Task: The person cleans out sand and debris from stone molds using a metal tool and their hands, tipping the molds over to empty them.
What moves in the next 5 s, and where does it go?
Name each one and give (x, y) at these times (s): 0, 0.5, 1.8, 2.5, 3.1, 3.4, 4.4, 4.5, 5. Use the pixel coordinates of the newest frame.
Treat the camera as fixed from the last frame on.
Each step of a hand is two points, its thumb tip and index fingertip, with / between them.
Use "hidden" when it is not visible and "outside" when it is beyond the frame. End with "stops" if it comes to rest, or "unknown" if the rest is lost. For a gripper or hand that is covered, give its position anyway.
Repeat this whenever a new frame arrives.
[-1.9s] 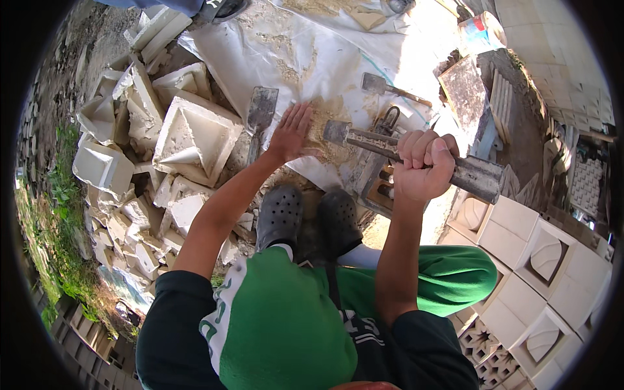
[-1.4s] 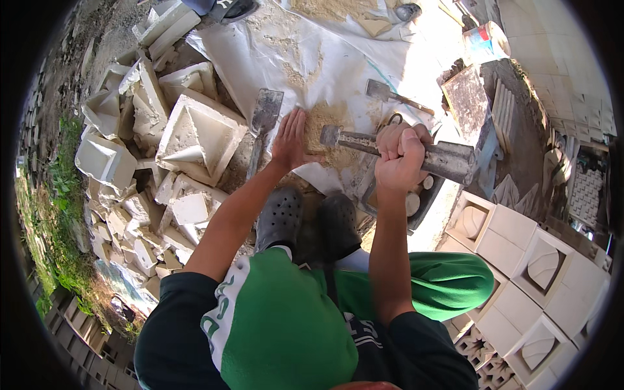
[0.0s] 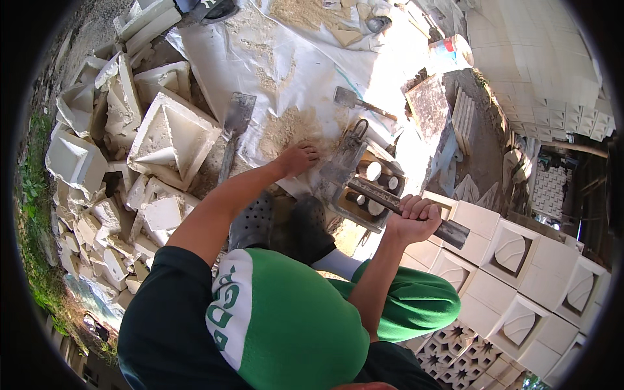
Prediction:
long metal chisel bar: (398, 205) (388, 191) (355, 122) (382, 166) (367, 140) (358, 140) (359, 140) (374, 145) (360, 150)
left hand: (307, 167)/(317, 158) (300, 162)/(309, 141) (247, 104)/(254, 72) (293, 157)/(287, 126) (299, 163)/(283, 121) stops
right hand: (437, 207)/(425, 218) (419, 184)/(413, 199) (337, 113)/(341, 121) (370, 152)/(370, 164) (343, 129)/(348, 143) (327, 125)/(334, 138) (335, 129)/(342, 143) (341, 131)/(349, 145) (334, 134)/(341, 148)

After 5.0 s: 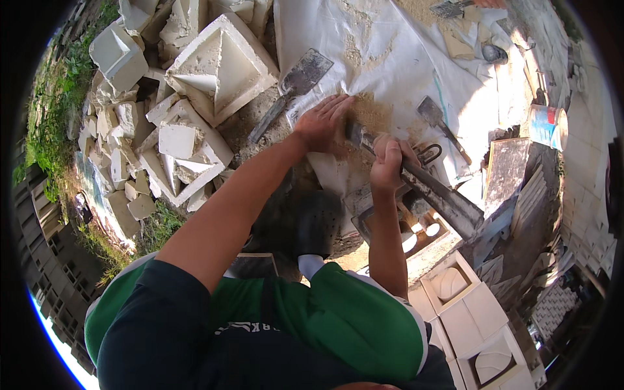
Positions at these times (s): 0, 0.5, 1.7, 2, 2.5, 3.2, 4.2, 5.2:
long metal chisel bar: (417, 178) (433, 198) (440, 198) (445, 191) (434, 163) (427, 196) (429, 168) (422, 199)
right hand: (397, 144)/(398, 164) (405, 155)/(402, 174) (411, 155)/(410, 174) (417, 150)/(415, 169) (408, 140)/(405, 157) (400, 149)/(399, 166) (398, 140)/(400, 158) (396, 153)/(396, 169)

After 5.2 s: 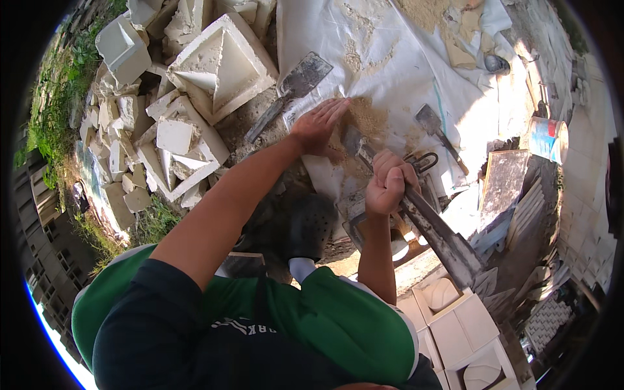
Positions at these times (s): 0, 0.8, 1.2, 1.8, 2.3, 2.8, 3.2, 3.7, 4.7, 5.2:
long metal chisel bar: (415, 205) (433, 197) (458, 225) (431, 206) (429, 205) (432, 201) (415, 196) (445, 186) (440, 204) (441, 172)
left hand: (338, 154)/(346, 99) (348, 154)/(354, 101) (357, 147)/(367, 128) (342, 158)/(347, 102) (343, 158)/(346, 103) (343, 156)/(345, 102) (338, 153)/(346, 101) stops
right hand: (392, 157)/(391, 173) (419, 161)/(412, 176) (462, 198)/(449, 208) (422, 177)/(416, 189) (413, 167)/(406, 183) (409, 164)/(405, 180) (404, 163)/(401, 178) (421, 149)/(418, 167) (413, 150)/(410, 170) (409, 141)/(411, 161)

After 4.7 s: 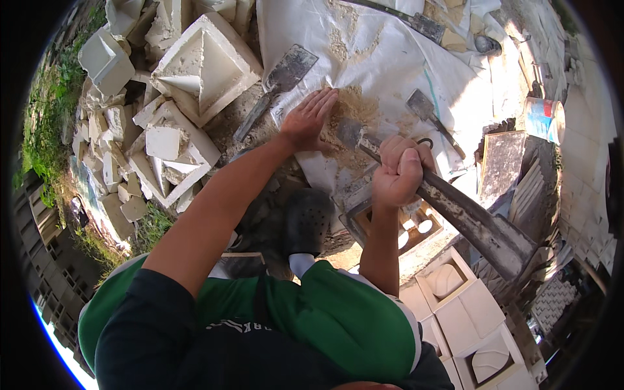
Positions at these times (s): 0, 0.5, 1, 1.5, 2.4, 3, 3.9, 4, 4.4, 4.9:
long metal chisel bar: (435, 192) (435, 158) (416, 145) (425, 184) (428, 179) (411, 171) (413, 153) (432, 157) (420, 180) (426, 170)
right hand: (403, 137)/(401, 158) (399, 128)/(402, 148) (387, 119)/(384, 135) (399, 136)/(400, 157) (405, 135)/(404, 155) (394, 135)/(394, 154) (387, 126)/(388, 146) (402, 130)/(403, 152) (402, 143)/(402, 161) (415, 145)/(411, 158)

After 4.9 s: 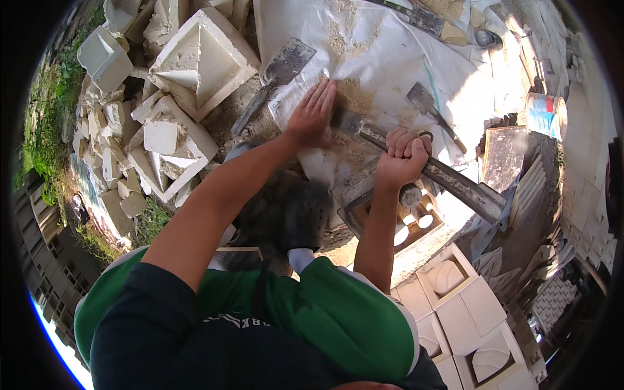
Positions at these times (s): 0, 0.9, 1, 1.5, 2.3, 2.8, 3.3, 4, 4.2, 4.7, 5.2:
long metal chisel bar: (427, 167) (425, 171) (445, 188) (413, 156) (444, 188) (434, 156) (415, 147) (434, 145) (416, 134) (404, 142) (420, 166)
right hand: (416, 140)/(412, 154) (405, 142)/(403, 158) (423, 152)/(420, 169) (396, 128)/(397, 145) (416, 141)/(416, 163) (403, 125)/(405, 146) (397, 126)/(397, 146) (400, 113)/(403, 135) (391, 107)/(392, 130) (387, 117)/(392, 139) (401, 130)/(398, 151)

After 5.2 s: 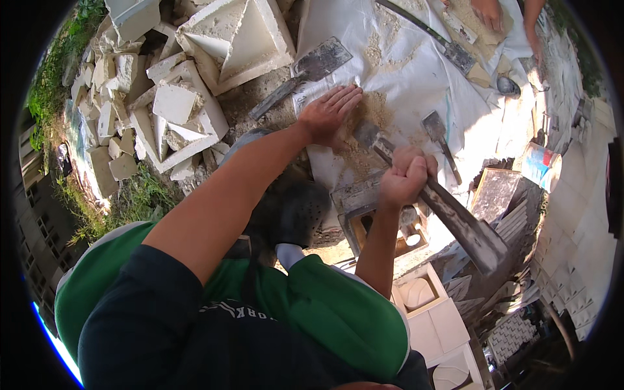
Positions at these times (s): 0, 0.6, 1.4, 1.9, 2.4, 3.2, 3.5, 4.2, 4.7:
long metal chisel bar: (433, 194) (425, 178) (447, 179) (454, 219) (440, 224) stops
left hand: (344, 145)/(359, 92) (345, 143)/(359, 92) (347, 143)/(359, 93) (378, 145)/(389, 119) (355, 144)/(366, 138) (341, 141)/(353, 141) (355, 129)/(370, 118) (350, 127)/(350, 126) (347, 132)/(348, 130)
right hand: (424, 158)/(416, 176) (418, 142)/(413, 157) (436, 149)/(430, 164) (459, 198)/(448, 210) (443, 203)/(434, 212) (443, 207)/(433, 215) (444, 206)/(434, 215) (439, 197)/(431, 208) (440, 198)/(431, 209)

